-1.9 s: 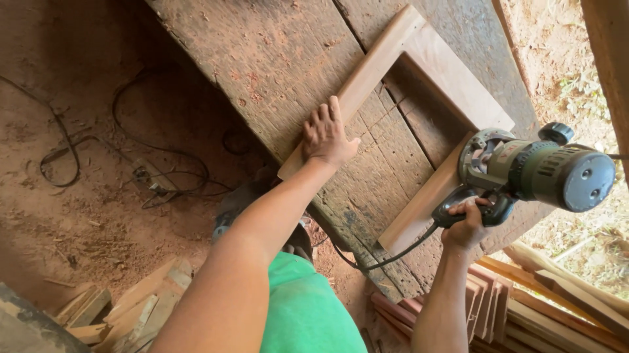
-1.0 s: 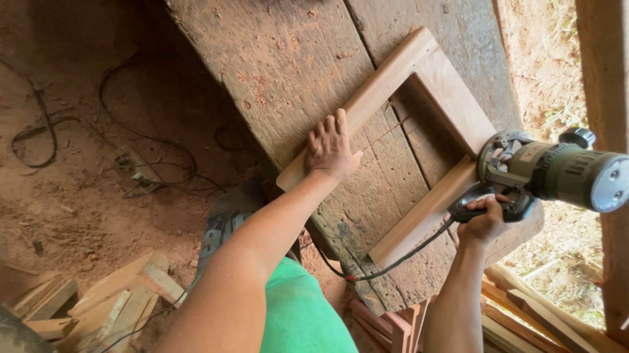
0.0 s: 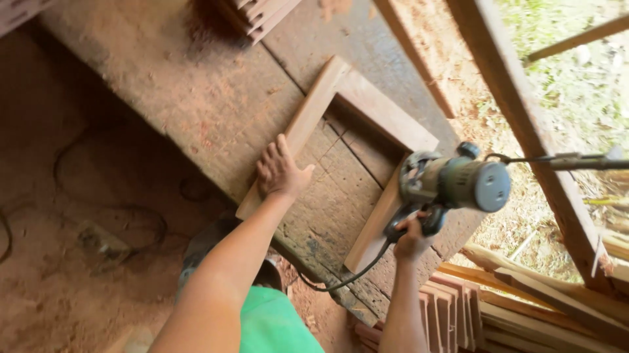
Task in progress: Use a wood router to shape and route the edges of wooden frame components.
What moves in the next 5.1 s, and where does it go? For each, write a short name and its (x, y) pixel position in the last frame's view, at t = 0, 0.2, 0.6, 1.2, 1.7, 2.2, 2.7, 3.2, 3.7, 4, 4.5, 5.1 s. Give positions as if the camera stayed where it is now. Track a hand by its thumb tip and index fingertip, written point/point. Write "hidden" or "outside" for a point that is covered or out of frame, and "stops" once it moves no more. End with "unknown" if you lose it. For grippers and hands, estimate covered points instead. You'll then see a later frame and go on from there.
green electric wood router: (449, 183) (433, 216) (400, 261) (400, 267) (423, 239) (473, 174) (475, 172) (396, 280) (416, 310) (427, 319) (422, 321) (421, 317)
U-shaped wooden frame: (383, 111) (383, 111) (383, 111) (383, 111) (383, 111) (383, 111) (383, 111) (383, 111) (383, 111) (396, 104) (401, 112) (343, 110)
left hand: (311, 169)/(280, 136) (314, 164)/(282, 133) (323, 158)/(288, 125) (310, 160)/(295, 127) (310, 174)/(288, 132) (312, 183)/(292, 137) (314, 178)/(293, 135) (315, 172)/(295, 136) (319, 170)/(301, 135) (301, 165)/(299, 142) (277, 188)/(303, 187) (335, 252)/(346, 246)
right hand: (408, 222)/(420, 214) (391, 253)/(400, 248) (360, 300)/(368, 290) (359, 304)/(365, 300) (382, 278)/(390, 271) (428, 213)/(438, 208) (428, 216)/(438, 207) (355, 318)/(364, 310) (373, 349)/(386, 337) outside/(394, 344) outside/(389, 341) (397, 350)/(388, 336)

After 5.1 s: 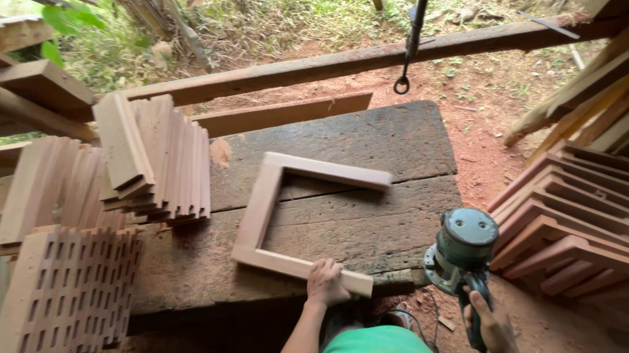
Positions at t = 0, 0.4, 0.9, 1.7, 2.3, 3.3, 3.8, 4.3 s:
green electric wood router: (462, 247) (454, 244) (457, 238) (417, 249) (435, 244) (419, 234) (412, 229) (401, 230)
U-shaped wooden frame: (258, 208) (249, 231) (250, 236) (247, 231) (260, 243) (315, 257) (307, 258) (302, 262)
left hand: (342, 282)/(341, 270) (377, 249)/(354, 240) (361, 236)/(355, 245) (370, 254)/(368, 238) (387, 255)/(386, 246) (395, 243)/(390, 236) (387, 240)/(384, 234) (381, 233)/(370, 233)
right hand: (476, 294)/(466, 290) (469, 294)/(459, 285) (459, 295)/(463, 287) (424, 304)/(425, 296) (437, 297)/(439, 291) (426, 287)/(426, 279) (420, 282)/(419, 273) (414, 282)/(412, 275)

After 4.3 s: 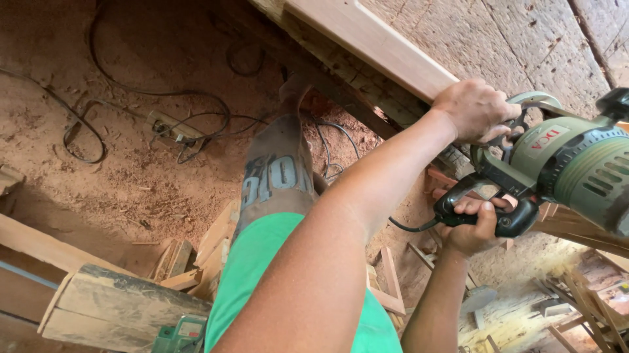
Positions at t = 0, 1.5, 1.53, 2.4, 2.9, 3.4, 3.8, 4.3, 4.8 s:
green electric wood router: (565, 164) (546, 163) (545, 162) (503, 178) (525, 174) outside outside outside outside
U-shaped wooden frame: (369, 41) outside outside outside outside outside outside outside outside
left hand: (507, 124)/(496, 110) (480, 131)/(480, 115) (480, 131)/(480, 115) (482, 125)/(482, 109) (481, 107)/(462, 106) (442, 124)/(425, 125) (495, 78)/(493, 64) (565, 69)/(571, 57) (573, 63)/(577, 51)
right hand: (489, 206)/(501, 202) (467, 200)/(477, 196) (466, 200)/(476, 197) (452, 218)/(456, 214) (469, 223)/(482, 216) (565, 145)/(583, 138) (569, 130)/(570, 130) (559, 143)/(576, 138) (565, 135)/(581, 130)

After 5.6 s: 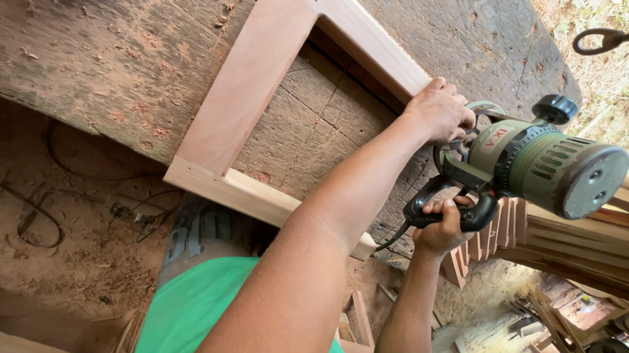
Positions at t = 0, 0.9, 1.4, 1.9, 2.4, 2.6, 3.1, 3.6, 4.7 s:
green electric wood router: (529, 163) (532, 146) (535, 144) (522, 157) (501, 175) (471, 201) (457, 250) (454, 273) (456, 253)
U-shaped wooden frame: (246, 86) (239, 89) (239, 89) (242, 86) (233, 71) (225, 66) (234, 65) (205, 98) (272, 92)
left hand: (464, 134)/(468, 125) (468, 128)/(469, 116) (467, 130)/(466, 118) (461, 135)/(461, 123) (461, 104)/(469, 72) (443, 110)/(457, 88) (405, 102)/(443, 69) (460, 156)/(466, 118) (539, 179)/(520, 181)
right hand: (452, 202)/(464, 199) (470, 201)/(480, 195) (474, 201)/(481, 194) (452, 204)/(462, 198) (438, 219)/(449, 215) (425, 256)/(441, 244) (419, 305)/(420, 305) (424, 320)/(419, 296) (416, 298)/(423, 285)

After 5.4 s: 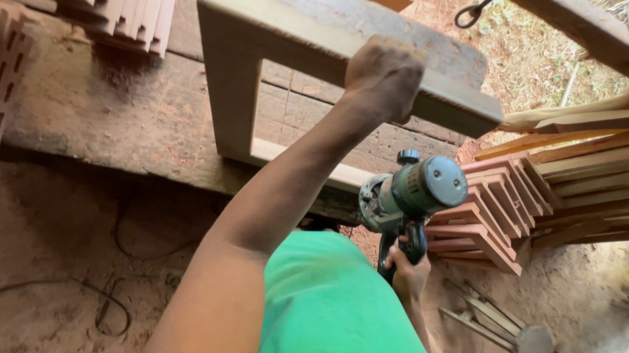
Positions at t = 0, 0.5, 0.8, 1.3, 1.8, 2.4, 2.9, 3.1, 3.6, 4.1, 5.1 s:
green electric wood router: (410, 193) (410, 182) (413, 179) (416, 177) (415, 174) (413, 175) (417, 169) (416, 165) (415, 158) (416, 162) (427, 224)
U-shaped wooden frame: (232, 93) (256, 101) (266, 100) (254, 103) (233, 110) (225, 108) (230, 107) (231, 106) (229, 107) (231, 108) (237, 73)
left hand: (401, 63)/(395, 83) (448, 65)/(440, 68) (463, 62)/(455, 70) (444, 62)/(440, 67) (420, 72)/(418, 64) (409, 77)/(403, 72) (425, 75)/(425, 62) (428, 74)/(427, 63) (424, 75)/(424, 66) (416, 69)/(409, 72) (409, 68)/(384, 59)
right hand: (395, 251)/(402, 241) (398, 237)/(403, 229) (391, 232)/(397, 223) (406, 230)/(414, 223) (408, 228)/(413, 221) (403, 230)/(407, 223) (404, 224)/(410, 216) (404, 220)/(409, 213) (403, 210)/(408, 203) (404, 217)/(409, 210) (409, 276)/(413, 266)

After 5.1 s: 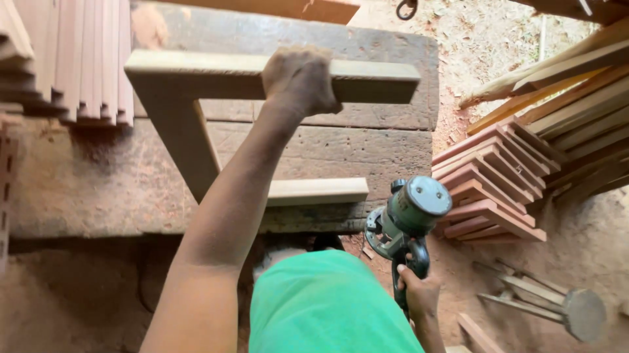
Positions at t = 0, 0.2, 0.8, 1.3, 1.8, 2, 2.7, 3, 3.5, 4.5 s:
green electric wood router: (406, 214) (410, 223) (413, 230) (406, 226) (406, 219) (408, 216) (383, 186) (381, 178) (374, 174) (369, 161)
U-shaped wooden frame: (177, 132) (192, 114) (237, 132) (201, 149) (186, 126) (186, 134) (192, 132) (197, 129) (198, 132) (200, 145)
left hand: (334, 81)/(307, 80) (323, 59)/(320, 69) (336, 171)/(324, 153) (310, 219)/(312, 196) (351, 164)/(328, 101) (354, 113)/(306, 99) (350, 124)/(319, 103) (352, 122)/(322, 90) (347, 122)/(331, 89) (348, 119)/(337, 96)
right hand: (403, 269)/(405, 258) (404, 275)/(406, 266) (399, 277)/(397, 275) (396, 274)/(394, 273) (398, 269)/(399, 260) (402, 269)/(405, 260) (390, 238)/(394, 227) (385, 229)/(388, 224) (374, 225)/(376, 220) (370, 211)/(373, 204)

